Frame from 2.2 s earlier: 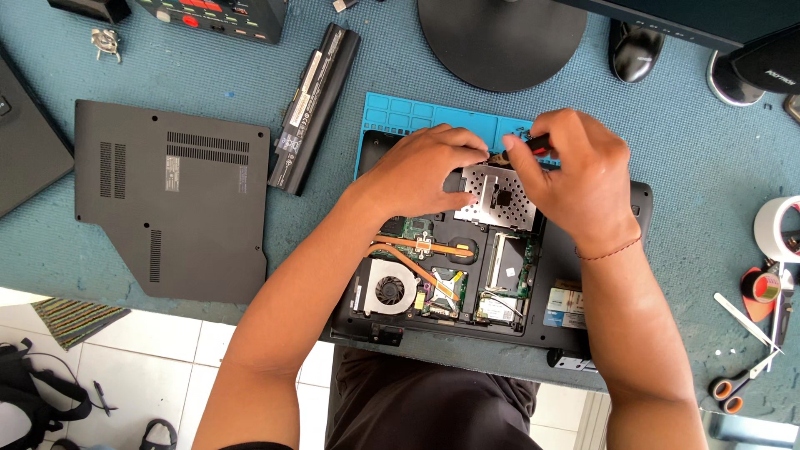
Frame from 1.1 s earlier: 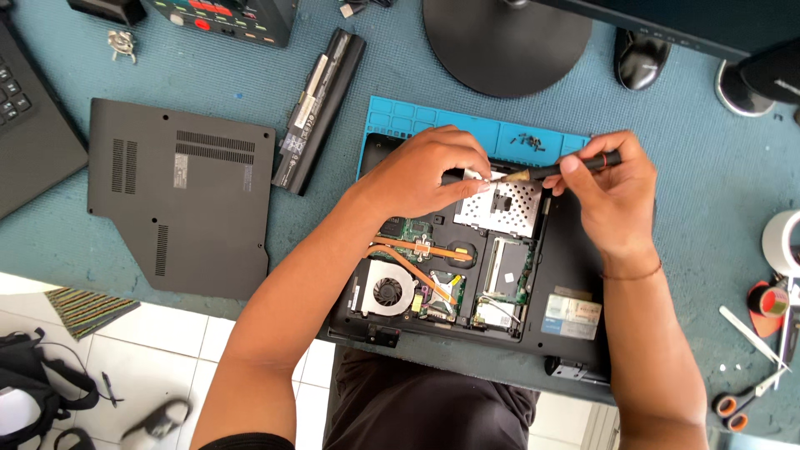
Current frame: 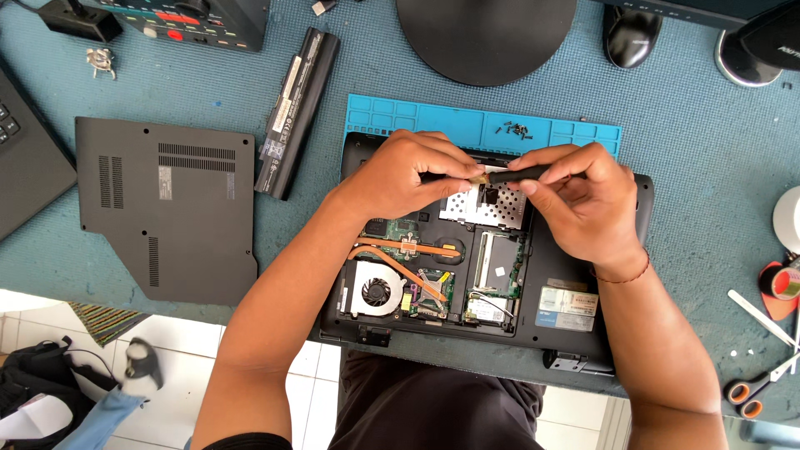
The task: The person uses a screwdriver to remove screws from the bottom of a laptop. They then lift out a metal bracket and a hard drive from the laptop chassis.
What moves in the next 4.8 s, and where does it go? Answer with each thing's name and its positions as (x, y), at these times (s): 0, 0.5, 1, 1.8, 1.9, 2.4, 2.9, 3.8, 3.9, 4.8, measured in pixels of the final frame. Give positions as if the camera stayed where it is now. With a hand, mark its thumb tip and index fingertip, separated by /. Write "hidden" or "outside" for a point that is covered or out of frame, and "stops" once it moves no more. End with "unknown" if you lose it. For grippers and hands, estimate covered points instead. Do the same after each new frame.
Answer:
black and red screwdriver: (522, 175) (512, 198) (499, 226) (562, 153) (563, 154) (560, 157) (551, 162) (556, 158) stops
left hand: (472, 185)/(479, 180) (471, 192)/(476, 193) (468, 233)/(466, 205) (461, 218)/(478, 172) stops
right hand: (523, 183)/(547, 181) (510, 204)/(525, 221) (505, 231)/(521, 255) (562, 141)/(589, 121) (564, 142)/(591, 123) (561, 145)/(584, 126) (551, 154)/(567, 130) (545, 148)/(568, 117) (549, 151)/(568, 114) (542, 149)/(568, 118)

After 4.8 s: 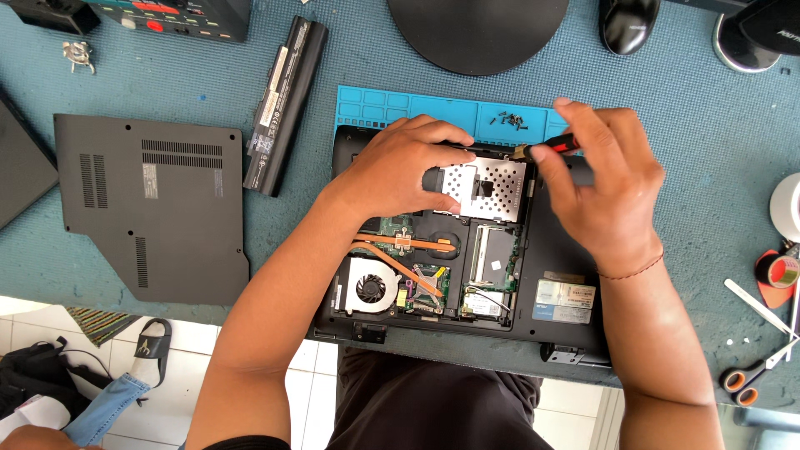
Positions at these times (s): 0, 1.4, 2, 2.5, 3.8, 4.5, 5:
right hand: (538, 139)/(564, 106) (555, 156)/(545, 117) (557, 155)/(556, 111) (551, 141)/(564, 105) (561, 155)/(561, 113) (547, 136)/(570, 107) (546, 137)/(580, 99)

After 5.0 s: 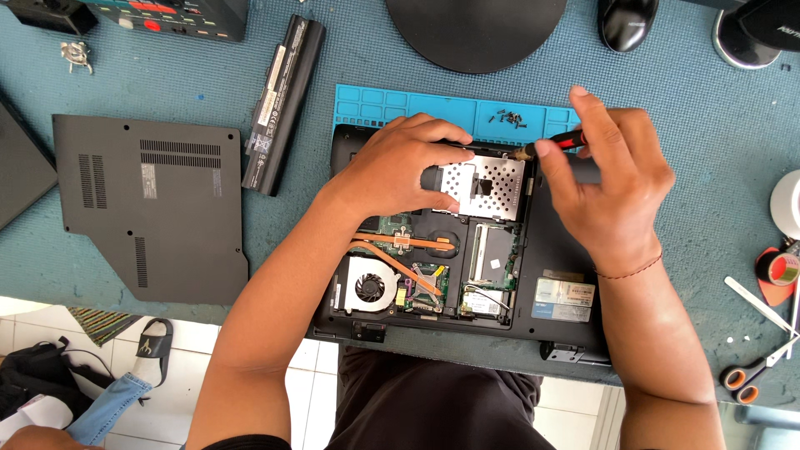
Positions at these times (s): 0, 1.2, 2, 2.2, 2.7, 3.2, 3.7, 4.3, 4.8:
black and red screwdriver: (554, 144) (550, 147) (551, 154) (566, 146) (543, 140) (521, 156) (549, 136) (607, 108) (618, 99)
left hand: (454, 210)/(473, 160) (453, 210)/(474, 160) (454, 211)/(473, 161) (454, 208)/(475, 158) (458, 157)/(461, 161) (472, 165)/(471, 152) (456, 145)/(465, 106) (458, 195)/(461, 141) (455, 197)/(458, 139)
right hand: (544, 135)/(577, 96) (560, 141)/(568, 100) (561, 148)/(562, 135) (573, 135)/(594, 124) (553, 125)/(572, 127) (523, 147)/(546, 157) (563, 121)/(583, 123) (616, 118)/(613, 103) (621, 115)/(628, 89)

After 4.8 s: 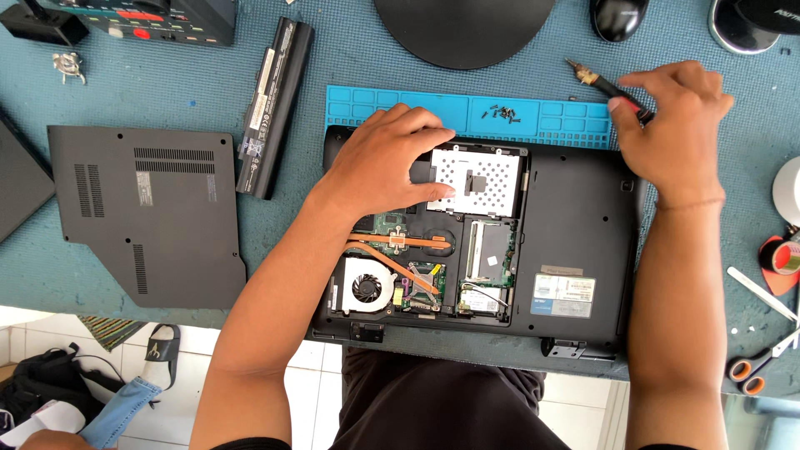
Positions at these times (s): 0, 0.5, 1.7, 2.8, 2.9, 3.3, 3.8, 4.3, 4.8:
hard drive in perforated metal bracket: (475, 183) (475, 183) (478, 184) (480, 185) (479, 184) (480, 184) (482, 185) (491, 178) (478, 164)
left hand: (448, 195)/(449, 137) (449, 195)/(449, 137) (455, 195)/(446, 139) (439, 171)/(452, 151) (440, 175)/(451, 150) (445, 172)/(454, 149) (446, 177)/(449, 156) (452, 178)/(464, 120) (461, 170)/(454, 171)
right hand: (615, 106)/(622, 79) (505, 188)/(501, 153) (499, 178)/(499, 154) (491, 197)/(507, 150) (492, 194)/(507, 149) (496, 187)/(509, 150) (502, 177)/(514, 150) (510, 166)/(508, 146) (490, 203)/(499, 169)

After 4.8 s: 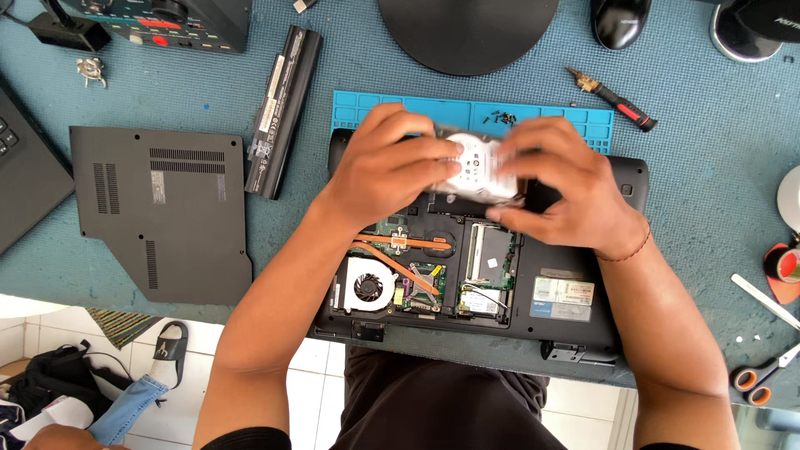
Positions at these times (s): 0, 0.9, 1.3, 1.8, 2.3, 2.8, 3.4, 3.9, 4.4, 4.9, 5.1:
left hand: (461, 172)/(454, 173) (470, 204)/(475, 129) (462, 201)/(472, 134) (462, 200)/(468, 136) (459, 197)/(460, 145) (458, 195)/(458, 144) (457, 198)/(453, 149) (459, 198)/(453, 148) (458, 200)/(452, 148) (464, 202)/(465, 140) (456, 183)/(475, 141)
right hand: (489, 205)/(498, 172) (484, 196)/(507, 123) (488, 198)/(508, 123) (489, 198)/(507, 123) (488, 192)/(512, 120) (489, 192)/(514, 120) (486, 197)/(509, 121) (488, 198)/(508, 123) (487, 198)/(507, 121) (492, 196)/(523, 117) (495, 193)/(532, 110)

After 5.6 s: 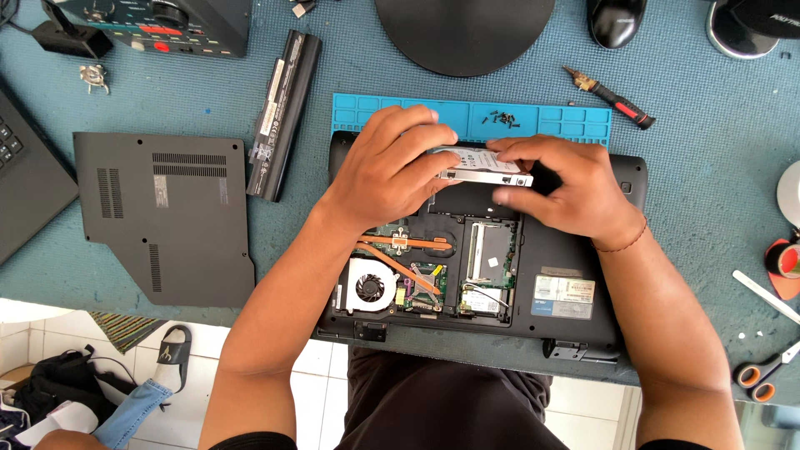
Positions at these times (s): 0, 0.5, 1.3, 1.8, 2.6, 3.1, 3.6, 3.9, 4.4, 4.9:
hard drive in perforated metal bracket: (481, 165) (492, 159) (489, 161) (485, 167) (715, 148) (720, 159) (721, 158) (721, 157) (727, 165) (727, 165)
left hand: (459, 179)/(456, 161) (471, 184)/(469, 130) (458, 168)/(467, 150) (466, 191)/(440, 171) (461, 195)/(464, 154) (451, 182)/(450, 150) (448, 181)/(449, 149) (445, 179)/(447, 151) (433, 171)/(444, 150) (423, 172)/(439, 156)
right hand: (494, 189)/(503, 158) (531, 162)/(532, 144) (511, 176)/(520, 131) (490, 199)/(512, 116) (676, 172)/(727, 151) (677, 179)/(744, 168) (679, 169)/(770, 148) (679, 164)/(745, 137) (590, 182)/(607, 167) (594, 179)/(608, 163)

